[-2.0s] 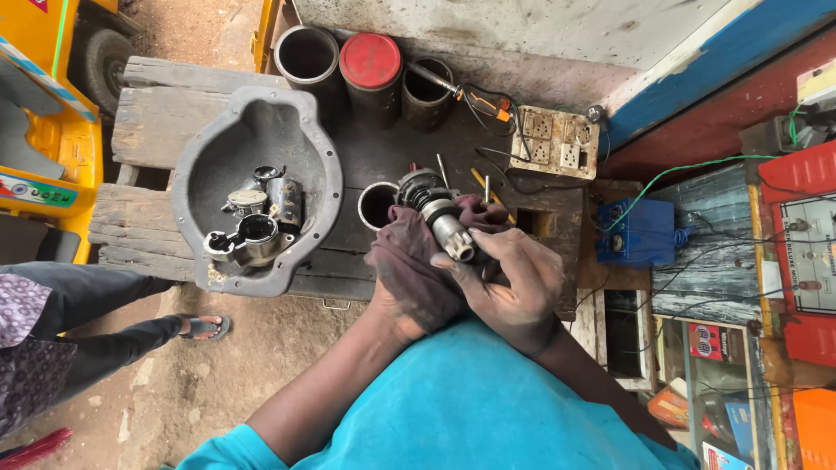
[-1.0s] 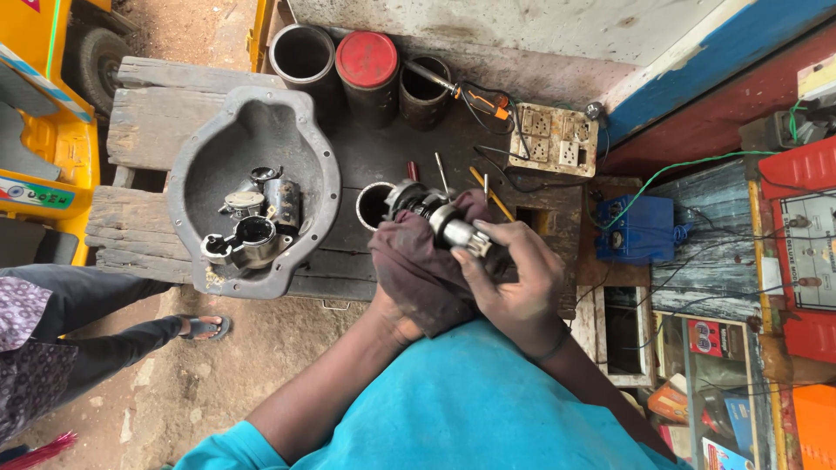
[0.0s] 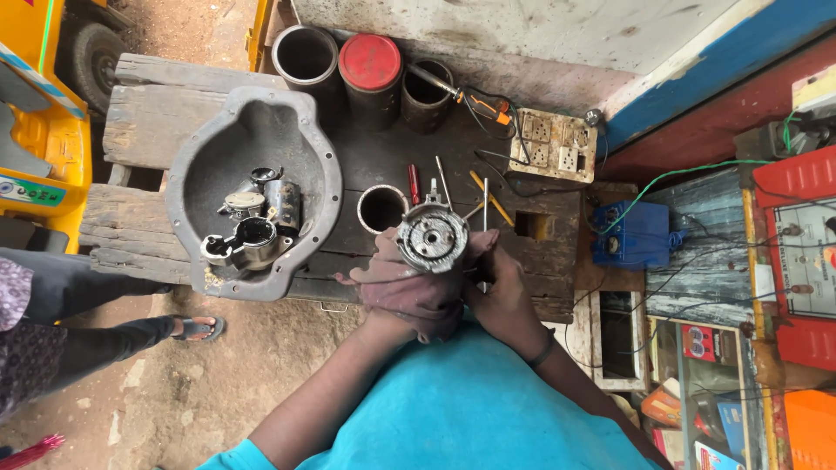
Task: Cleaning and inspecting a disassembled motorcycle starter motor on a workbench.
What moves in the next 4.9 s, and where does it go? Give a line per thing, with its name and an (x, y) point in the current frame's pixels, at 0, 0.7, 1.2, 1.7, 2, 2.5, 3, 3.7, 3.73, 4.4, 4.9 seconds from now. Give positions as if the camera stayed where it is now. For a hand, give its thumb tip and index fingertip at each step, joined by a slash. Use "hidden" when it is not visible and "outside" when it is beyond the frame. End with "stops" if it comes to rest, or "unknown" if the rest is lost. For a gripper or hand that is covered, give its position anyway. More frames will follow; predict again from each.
metal starter drive gear assembly: (432, 238) (391, 213) (403, 227) (393, 214) (383, 208) (387, 224) (405, 231) (411, 235) (414, 236) (438, 246) (458, 249)
maroon cleaning rag: (410, 287) (411, 268) (397, 276) (397, 268) (399, 262) (403, 266) (391, 274) (390, 273) (390, 274) (390, 267) (404, 269)
left hand: (461, 280)/(464, 233) (455, 305)/(443, 257) (446, 250)/(436, 243) (381, 226)/(415, 218) (383, 225)/(420, 212) (434, 243)/(440, 232) (442, 276)/(438, 243) (440, 261)/(432, 232) (440, 261)/(433, 232) (441, 261)/(449, 229) (453, 255)/(461, 242)
right hand: (462, 279)/(462, 242) (466, 254)/(484, 264) (459, 254)/(462, 250) (459, 255)/(464, 248) (460, 251)/(466, 244) (457, 251)/(460, 243) (450, 262)/(445, 236) (445, 234)/(447, 222) (442, 235)/(448, 219) (447, 249)/(459, 236) (478, 239)/(482, 237)

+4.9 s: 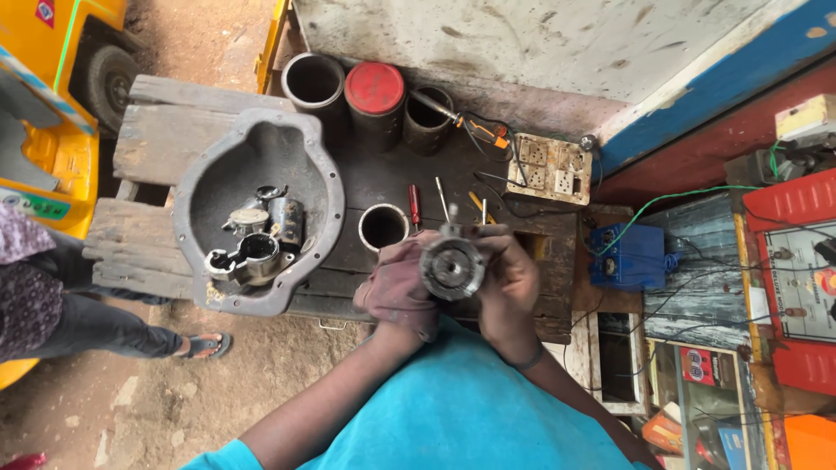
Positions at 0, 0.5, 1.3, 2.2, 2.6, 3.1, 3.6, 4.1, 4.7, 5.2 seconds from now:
metal starter drive gear assembly: (452, 266) (449, 269) (438, 269) (433, 233) (444, 233) (446, 233) (459, 243) (456, 246) (456, 247) (437, 254)
left hand: (448, 273)/(455, 261) (452, 281)/(458, 262) (460, 290)/(461, 251) (439, 290)/(442, 291) (438, 284)/(445, 280) (450, 280)/(457, 257) (442, 290)/(450, 270) (432, 303)/(445, 281) (433, 291)/(437, 268) (438, 268)/(436, 245)
right hand: (471, 257)/(475, 255) (479, 250)/(478, 254) (506, 258)/(503, 232) (462, 276)/(485, 225) (482, 275)/(492, 241) (470, 276)/(473, 238) (485, 280)/(520, 248) (466, 284)/(492, 267) (458, 289)/(500, 259) (444, 290)/(474, 262)

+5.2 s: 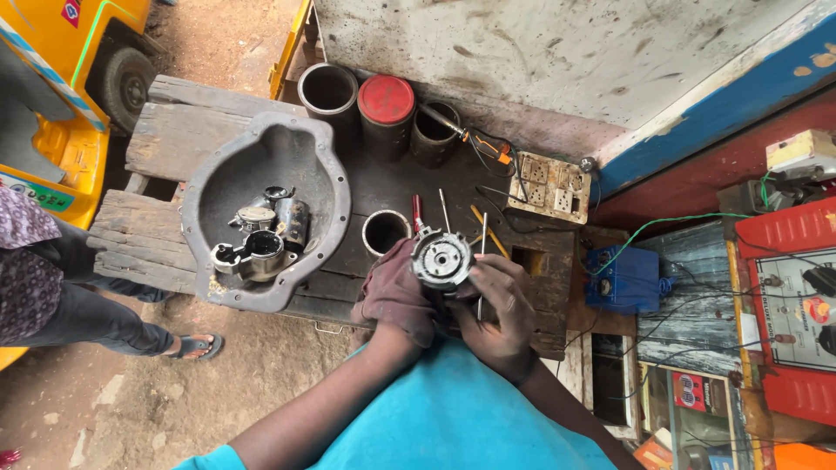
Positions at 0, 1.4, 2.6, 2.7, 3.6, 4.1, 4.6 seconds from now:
metal starter drive gear assembly: (441, 260) (447, 257) (421, 241) (413, 241) (422, 241) (464, 257) (451, 264)
maroon cleaning rag: (397, 295) (412, 308) (395, 295) (394, 299) (386, 296) (399, 299) (390, 288)
left hand: (442, 274)/(441, 251) (460, 316)/(468, 298) (416, 279)/(421, 263) (414, 279)/(418, 264) (418, 317)/(420, 284) (426, 307)/(429, 288) (429, 281)/(426, 264)
right hand: (448, 295)/(479, 267) (455, 302)/(526, 257) (453, 287)/(450, 264) (447, 297)/(441, 270) (463, 265)/(469, 252) (455, 293)/(456, 269) (444, 294)/(449, 267)

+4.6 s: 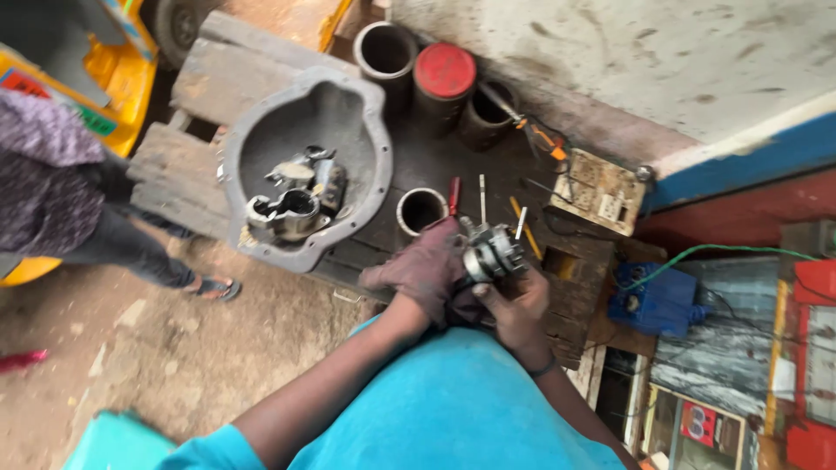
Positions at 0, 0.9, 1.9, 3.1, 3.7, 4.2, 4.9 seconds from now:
metal starter drive gear assembly: (491, 257) (426, 204) (413, 226) (428, 212) (392, 278) (423, 244) (466, 227)
maroon cleaning rag: (423, 270) (401, 262) (369, 255) (374, 274) (366, 270) (391, 278) (416, 284)
left hand: (465, 270)/(463, 253) (418, 271)/(421, 244) (389, 229)/(362, 192) (405, 274)/(407, 230) (361, 223)/(399, 216) (414, 225)/(430, 211) (458, 270)/(460, 237)
right hand: (479, 287)/(487, 260) (459, 272)/(457, 256) (482, 236)/(475, 226) (499, 261)/(493, 256) (507, 267)/(501, 262) (508, 275)/(502, 270) (504, 277)/(497, 272)

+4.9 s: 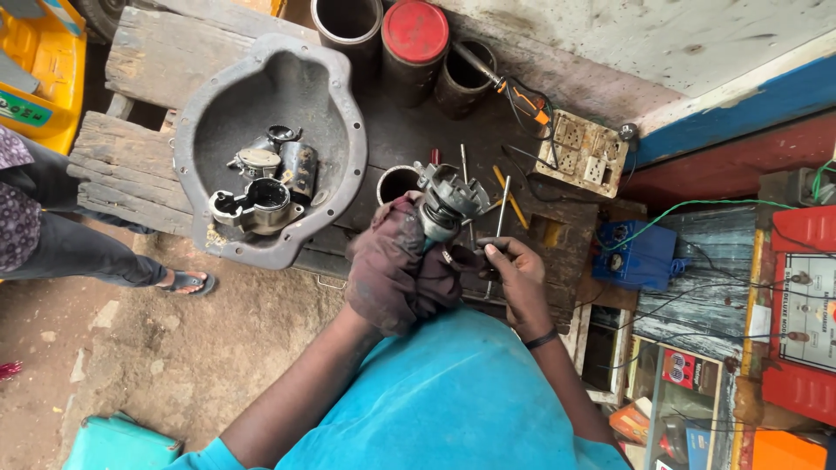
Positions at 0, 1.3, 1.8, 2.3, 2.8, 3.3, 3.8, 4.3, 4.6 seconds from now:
metal starter drive gear assembly: (447, 204) (400, 233) (370, 217) (372, 245) (446, 255) (468, 271) (447, 281) (398, 184) (378, 155)
maroon cleaning rag: (398, 270) (380, 272) (366, 262) (328, 265) (371, 260) (389, 270) (384, 269) (411, 259) (410, 242)
left hand: (442, 250)/(441, 216) (377, 202)/(399, 202) (342, 208)/(388, 200) (342, 221)/(346, 227) (421, 238)/(428, 219) (422, 263)/(413, 231) (430, 264)/(416, 250) (375, 205)/(423, 210) (365, 179)/(406, 185)
right hand: (488, 247)/(481, 242) (482, 240)/(473, 237) (477, 239)/(469, 235) (465, 253)/(463, 230) (451, 299)/(468, 221) (470, 317)/(485, 241) (443, 344)/(486, 246) (447, 304)/(508, 214) (453, 267)/(449, 243)

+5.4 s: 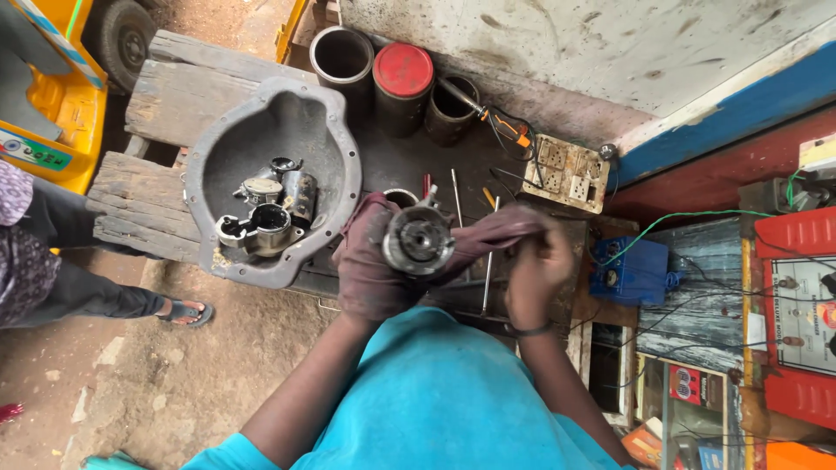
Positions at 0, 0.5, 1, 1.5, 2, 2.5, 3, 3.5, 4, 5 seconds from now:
metal starter drive gear assembly: (418, 240) (459, 249) (478, 253) (486, 254) (469, 250) (488, 260) (455, 251) (403, 251) (372, 232) (329, 374)
maroon cleaning rag: (402, 261) (437, 260) (439, 262) (461, 264) (460, 266) (487, 273) (442, 272) (398, 272) (336, 279) (276, 407)
left hand: (451, 257)/(407, 220) (464, 273)/(440, 231) (476, 272)/(456, 222) (488, 290)/(473, 228) (474, 296)/(463, 214) (488, 302)/(479, 207) (439, 299)/(443, 213) (397, 262)/(394, 201) (377, 275)/(376, 226) (313, 407)/(317, 371)
right hand: (523, 227)/(525, 212) (504, 264)/(508, 255) (521, 281)/(531, 274) (525, 279)/(542, 254) (514, 280)/(528, 267) (581, 293)/(595, 270) (507, 263)/(504, 255) (474, 269)/(475, 247) (413, 271)/(416, 253) (325, 404)/(333, 369)

